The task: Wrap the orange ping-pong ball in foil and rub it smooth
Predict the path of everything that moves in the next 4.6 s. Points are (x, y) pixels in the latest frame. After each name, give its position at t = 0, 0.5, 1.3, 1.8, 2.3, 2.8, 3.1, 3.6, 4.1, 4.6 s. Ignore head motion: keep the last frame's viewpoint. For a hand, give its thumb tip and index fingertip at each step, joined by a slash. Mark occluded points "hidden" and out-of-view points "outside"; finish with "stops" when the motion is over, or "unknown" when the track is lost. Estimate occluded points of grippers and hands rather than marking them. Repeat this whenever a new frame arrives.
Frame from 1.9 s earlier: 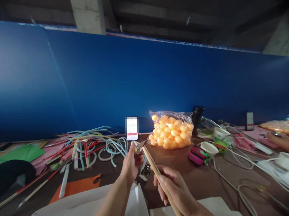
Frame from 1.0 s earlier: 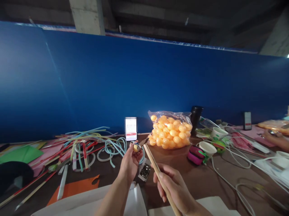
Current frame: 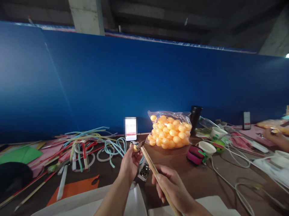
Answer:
left hand: (133, 145)/(136, 146) (133, 145)/(136, 146) (134, 144)/(137, 141) (134, 144)/(136, 144) (134, 144)/(136, 142) stops

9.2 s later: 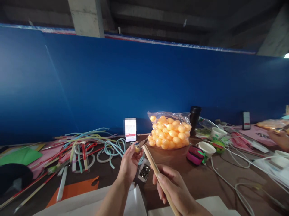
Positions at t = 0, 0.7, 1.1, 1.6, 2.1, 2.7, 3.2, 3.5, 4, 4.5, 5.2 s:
left hand: (136, 146)/(136, 142) (134, 146)/(136, 146) (132, 145)/(135, 146) (132, 144)/(136, 147) (132, 145)/(135, 147) (134, 144)/(137, 146) (133, 145)/(137, 147) (133, 144)/(137, 147) (132, 145)/(136, 148) (133, 145)/(135, 147) (134, 145)/(136, 145)

